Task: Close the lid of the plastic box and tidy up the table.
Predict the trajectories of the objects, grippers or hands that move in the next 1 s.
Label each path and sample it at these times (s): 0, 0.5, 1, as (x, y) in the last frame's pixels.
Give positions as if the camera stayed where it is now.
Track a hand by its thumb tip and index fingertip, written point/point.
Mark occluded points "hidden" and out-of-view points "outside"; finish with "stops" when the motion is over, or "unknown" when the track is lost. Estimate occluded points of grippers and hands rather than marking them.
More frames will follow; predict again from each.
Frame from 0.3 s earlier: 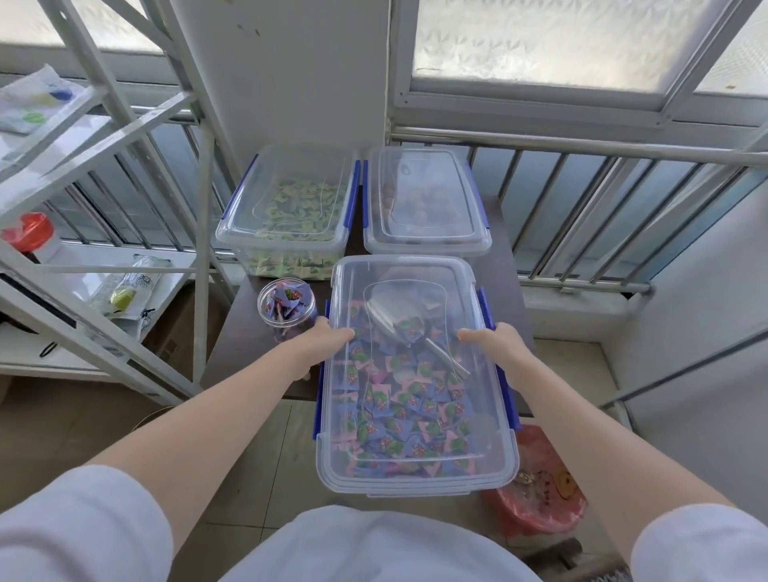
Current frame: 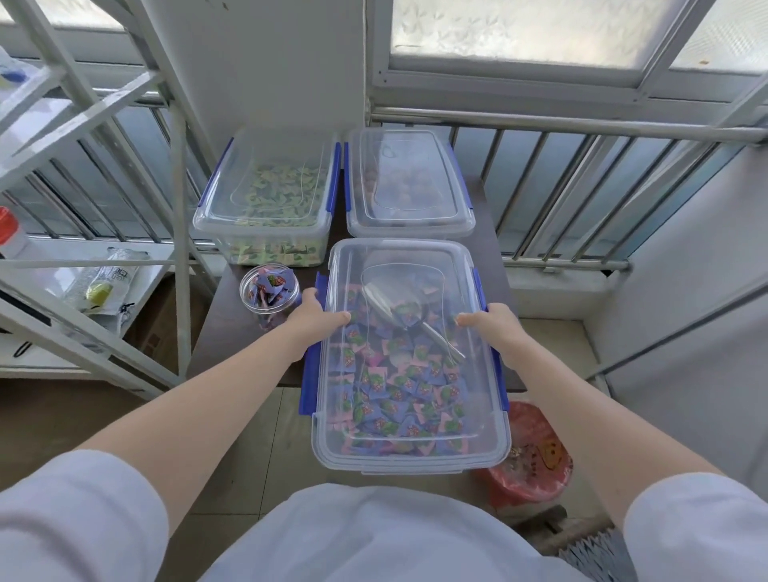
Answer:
left hand: (351, 311)/(317, 293) (343, 308)/(332, 305) (353, 276)/(338, 248)
right hand: (455, 318)/(471, 322) (469, 316)/(476, 319) (465, 295)/(473, 264)

